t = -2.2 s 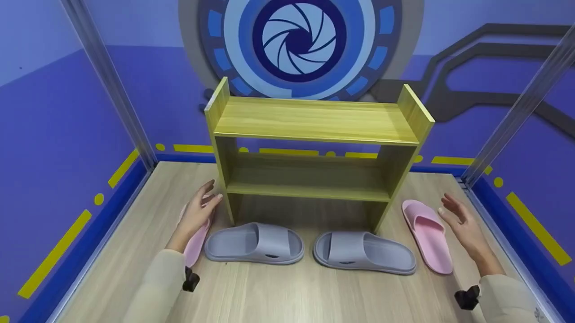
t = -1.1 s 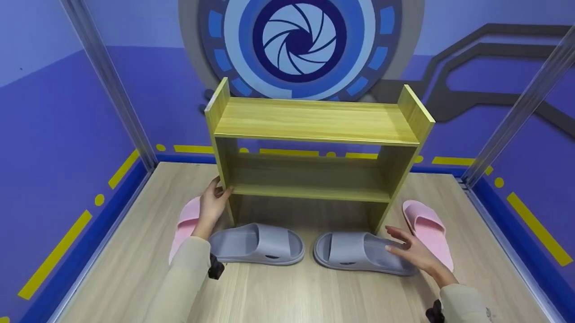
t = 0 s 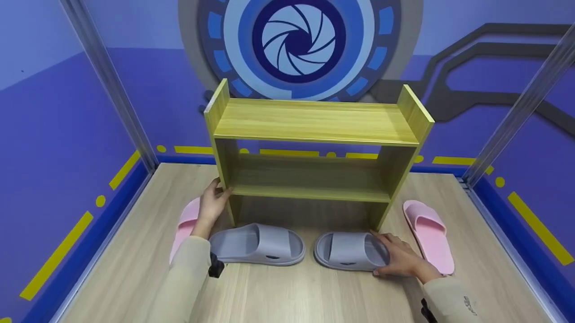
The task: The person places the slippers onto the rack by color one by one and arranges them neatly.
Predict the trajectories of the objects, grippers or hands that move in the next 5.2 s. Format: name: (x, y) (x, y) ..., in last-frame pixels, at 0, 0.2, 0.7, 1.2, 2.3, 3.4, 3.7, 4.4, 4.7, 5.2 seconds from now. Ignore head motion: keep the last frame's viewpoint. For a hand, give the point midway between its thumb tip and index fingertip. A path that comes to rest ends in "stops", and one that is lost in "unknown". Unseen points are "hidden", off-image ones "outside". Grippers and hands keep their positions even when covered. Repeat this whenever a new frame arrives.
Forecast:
gray slipper: (364, 253) (364, 253) (362, 251) (363, 244) (362, 220) (365, 185) (363, 168) (370, 146) (369, 140) (364, 131)
right hand: (374, 254) (374, 255) (375, 254) (376, 247) (376, 222) (381, 189) (383, 172) (386, 150) (387, 143) (377, 132)

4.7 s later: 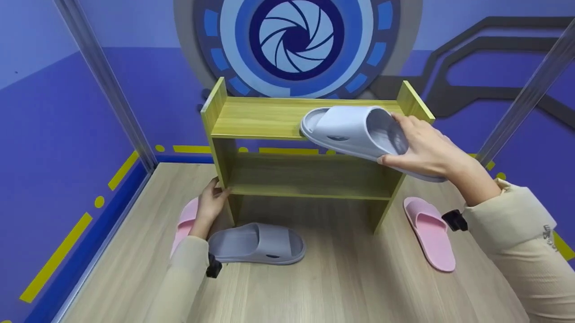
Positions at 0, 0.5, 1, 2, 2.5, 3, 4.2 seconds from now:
gray slipper: (368, 137) (363, 128) (357, 119) (350, 118) (346, 115) stops
right hand: (386, 140) (377, 129) (370, 123) (356, 124) (349, 117) (347, 116) (433, 103)

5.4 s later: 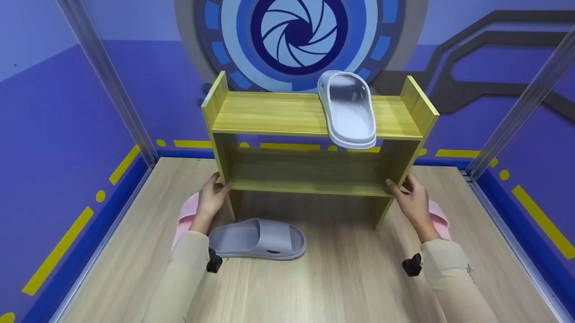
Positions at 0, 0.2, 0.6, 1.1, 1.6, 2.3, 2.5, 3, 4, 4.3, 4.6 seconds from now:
gray slipper: (257, 240) (257, 240) (257, 240) (257, 240) (257, 239) (260, 241) (261, 242) (264, 244) (276, 227) (280, 220) (278, 212)
left hand: (231, 181) (231, 181) (237, 197) (249, 232) (256, 237) (258, 242) (257, 243) (260, 244) (272, 228) (274, 220) (274, 213)

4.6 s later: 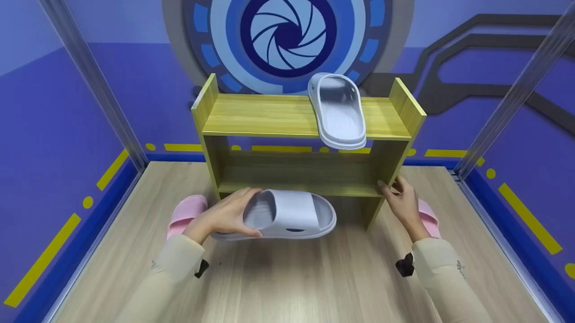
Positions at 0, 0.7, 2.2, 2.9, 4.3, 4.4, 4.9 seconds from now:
gray slipper: (270, 214) (260, 190) (248, 143) (253, 125) (252, 125) (254, 125) (269, 120)
left hand: (266, 215) (252, 190) (238, 145) (250, 128) (224, 152) (227, 152) (251, 147)

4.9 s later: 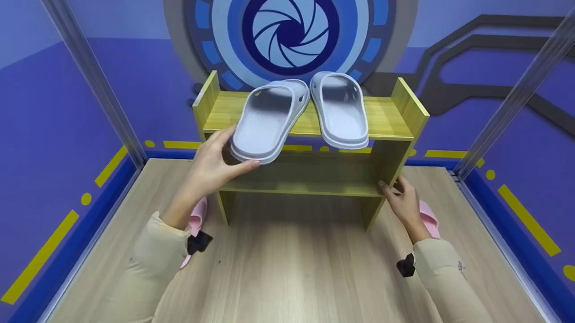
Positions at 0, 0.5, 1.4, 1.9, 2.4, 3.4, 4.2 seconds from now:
gray slipper: (270, 118) (279, 114) (283, 107) stops
left hand: (252, 145) (271, 141) (279, 132) (280, 132) (268, 137) (189, 196) (180, 232)

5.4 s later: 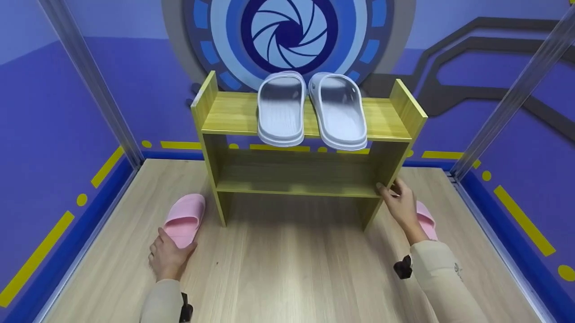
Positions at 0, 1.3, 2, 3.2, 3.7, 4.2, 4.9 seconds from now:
pink slipper: (181, 231) (180, 247) (189, 252) (241, 212) (255, 192) (259, 183) (257, 185)
left hand: (181, 240) (174, 257) (183, 260) (226, 222) (242, 205) (250, 196) (239, 205)

